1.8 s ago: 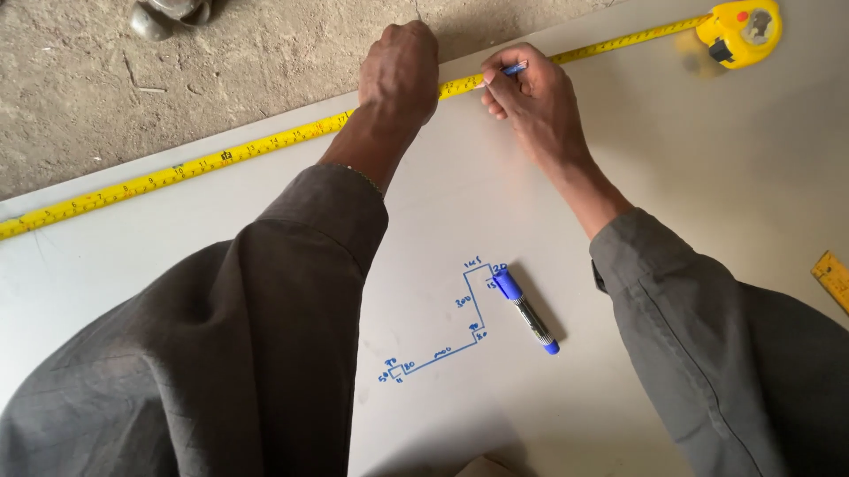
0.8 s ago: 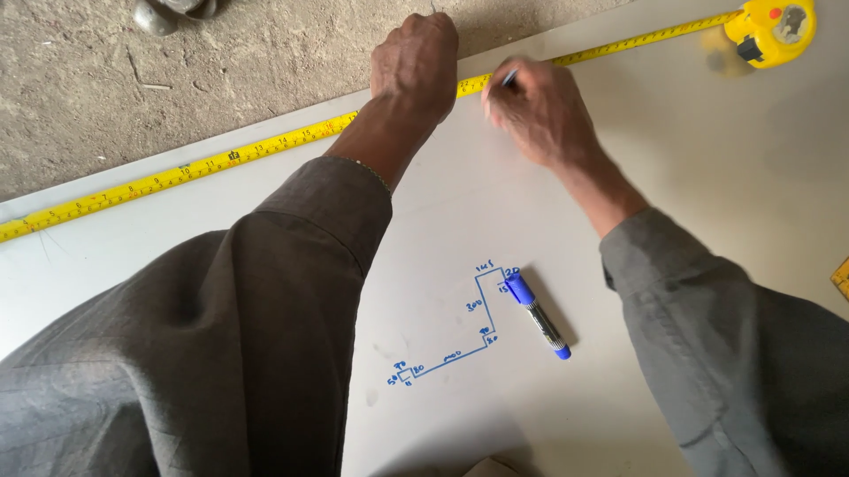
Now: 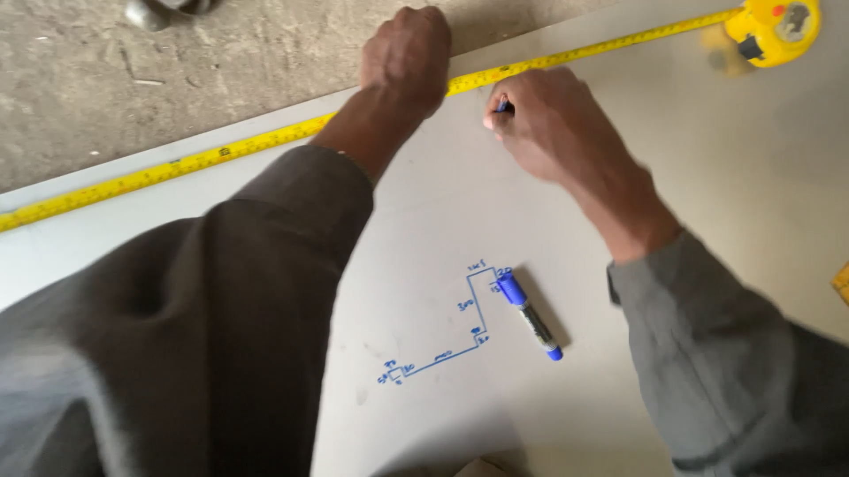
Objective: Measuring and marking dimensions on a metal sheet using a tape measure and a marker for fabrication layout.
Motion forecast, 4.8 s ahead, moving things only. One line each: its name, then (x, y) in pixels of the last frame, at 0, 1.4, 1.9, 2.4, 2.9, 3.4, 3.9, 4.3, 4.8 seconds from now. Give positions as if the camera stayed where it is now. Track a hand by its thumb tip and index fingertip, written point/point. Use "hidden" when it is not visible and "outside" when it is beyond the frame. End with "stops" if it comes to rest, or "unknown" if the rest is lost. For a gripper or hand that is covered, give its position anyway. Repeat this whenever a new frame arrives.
yellow tape measure: (773, 32) outside (777, 20) (787, 22) (786, 22) (783, 25) (788, 22) (788, 23) outside
blue pencil: (504, 106) (520, 68) (556, 70) (586, 55) (583, 58) (581, 61) (594, 60) (585, 60) (793, 26)
left hand: (418, 71)/(433, 52) (394, 82)/(425, 74) (405, 79)/(423, 69) (412, 84)/(429, 75) (411, 80)/(432, 72) (412, 85)/(431, 72) (410, 82)/(429, 70) (409, 80)/(427, 67) (423, 82)/(439, 88)
right hand: (512, 121)/(503, 144) (506, 54)/(510, 65) (538, 65)/(530, 69) (572, 59)/(558, 60) (566, 62)/(557, 65) (566, 65)/(557, 65) (576, 60)/(564, 64) (568, 62)/(559, 62) (789, 46)/(755, 31)

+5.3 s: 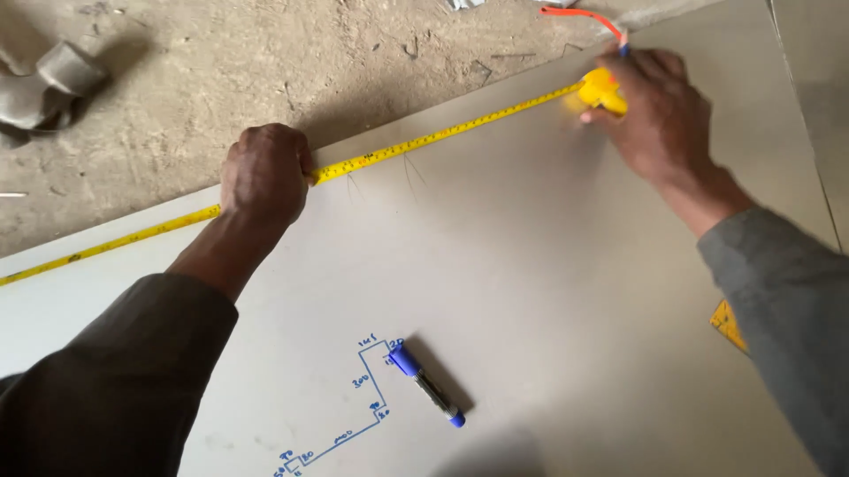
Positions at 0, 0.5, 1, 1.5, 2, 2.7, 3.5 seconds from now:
yellow tape measure: (604, 90) (673, 63) (639, 87) (698, 79) (692, 77) (696, 79) (622, 68)
blue pencil: (624, 48) (725, 17) (558, 42) (434, 90) (433, 93) (435, 88) (481, 73)
left hand: (287, 177)/(312, 178) (266, 183)/(290, 176) (279, 167)/(300, 162) (282, 152)/(304, 166) (367, 139)/(376, 135) (354, 136)/(377, 137) (362, 152)/(374, 152)
right hand: (585, 122)/(599, 62) (686, 91)/(693, 33) (557, 82)/(527, 37) (440, 127)/(437, 127) (444, 130)/(437, 128) (447, 124)/(442, 128) (479, 110)/(472, 108)

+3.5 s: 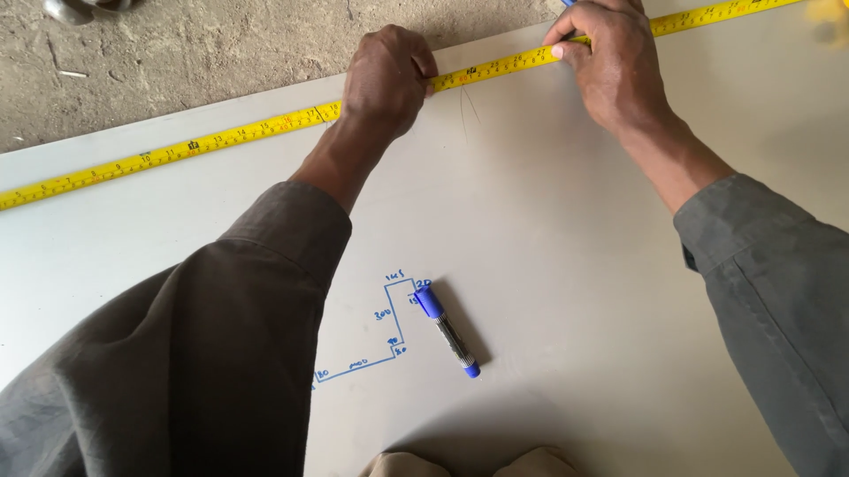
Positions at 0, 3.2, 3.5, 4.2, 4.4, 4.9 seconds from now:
yellow tape measure: (743, 8) outside (763, 12) outside outside outside
left hand: (420, 83)/(433, 84) (433, 77)/(450, 69) (433, 76)/(454, 70) (471, 76)/(472, 51) outside (711, 17)/(751, 1)

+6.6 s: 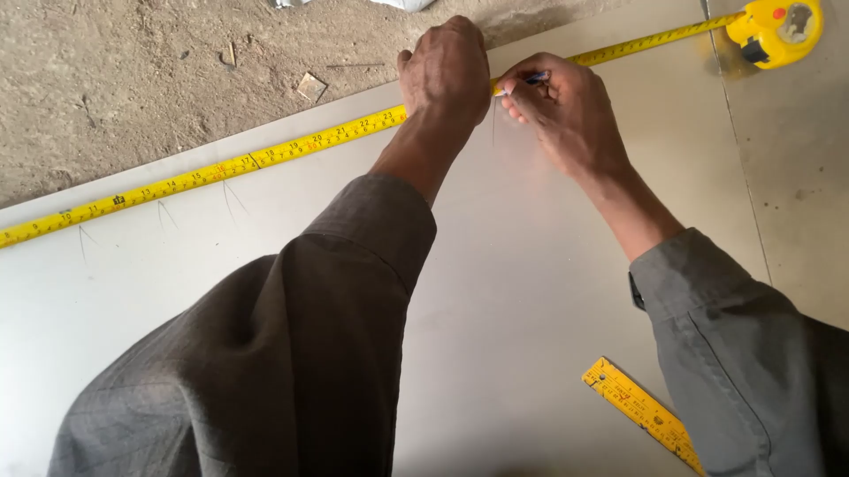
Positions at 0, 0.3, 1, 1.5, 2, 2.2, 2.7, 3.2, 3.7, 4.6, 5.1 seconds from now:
yellow tape measure: (777, 34) (772, 35) (785, 30) (794, 21) (798, 23) (794, 24) (789, 23) (789, 22) (785, 21) (772, 20) (781, 32)
blue pencil: (532, 80) (531, 81) (583, 87) hidden hidden hidden (690, 42) (678, 45) (684, 41) (664, 34) (702, 45)
left hand: (454, 82)/(478, 66) (453, 90)/(476, 68) (460, 85)/(479, 81) (477, 87)/(485, 81) (545, 42)/(570, 38) (549, 40)/(568, 55) (541, 50)/(569, 40) (544, 48)/(573, 42) (544, 61)/(573, 39) (546, 64)/(576, 37) (547, 52)/(570, 39)
right hand: (509, 86)/(501, 94) (505, 84)/(499, 94) (570, 94)/(554, 113) (590, 97)/(580, 74) (600, 96)/(584, 74) (601, 93)/(586, 62) (675, 43)/(658, 44) (659, 42)/(647, 45) (665, 35)/(659, 40) (646, 28)/(641, 36) (689, 41)/(676, 44)

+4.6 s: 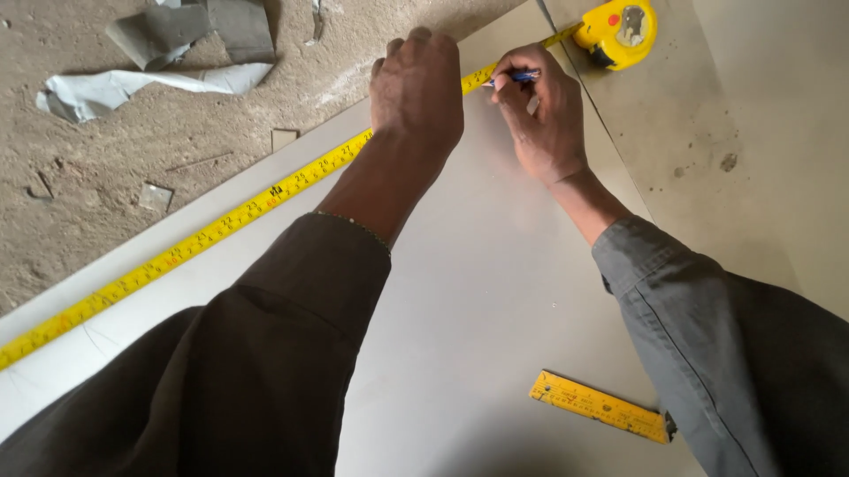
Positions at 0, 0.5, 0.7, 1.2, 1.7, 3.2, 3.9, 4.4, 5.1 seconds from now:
blue pencil: (517, 77) (556, 80) (547, 82) (536, 81) (556, 77) (601, 148) stops
right hand: (497, 78)/(498, 76) (542, 81)/(532, 81) (534, 82)/(523, 85) (521, 83)/(518, 92) (540, 75)/(524, 75) (593, 143)/(569, 142) (584, 144)/(567, 145) stops

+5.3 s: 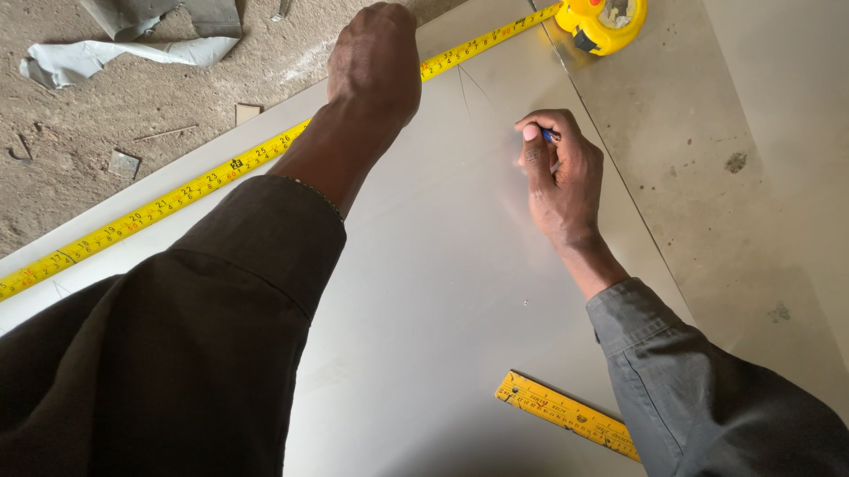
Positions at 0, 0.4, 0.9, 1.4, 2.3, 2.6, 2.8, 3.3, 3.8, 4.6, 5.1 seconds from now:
yellow tape measure: (602, 23) (601, 23) (602, 23) (603, 22) (609, 11) (608, 8) (606, 2) outside outside (619, 1) (616, 8)
blue pencil: (548, 134) (546, 134) (547, 134) (548, 133) (559, 140) (545, 144) (535, 140) (521, 143) (515, 142) (537, 147) (541, 149)
left hand: (376, 84)/(401, 63) (376, 84)/(403, 59) (375, 86)/(402, 59) (376, 75)/(404, 59) (379, 83)/(398, 50) (385, 65)/(404, 45) (376, 64)/(399, 63) (388, 61)/(403, 54) (384, 66)/(402, 58) (399, 62)/(411, 70) (397, 67)/(413, 71)
right hand: (534, 130)/(522, 131) (533, 130)/(520, 131) (534, 129)/(522, 131) (534, 129)/(523, 130) (550, 137)/(529, 128) (536, 141)/(519, 131) (528, 130)/(515, 136) (503, 136)/(498, 131) (499, 137)/(495, 132) (522, 139)/(516, 138) (524, 140)/(520, 139)

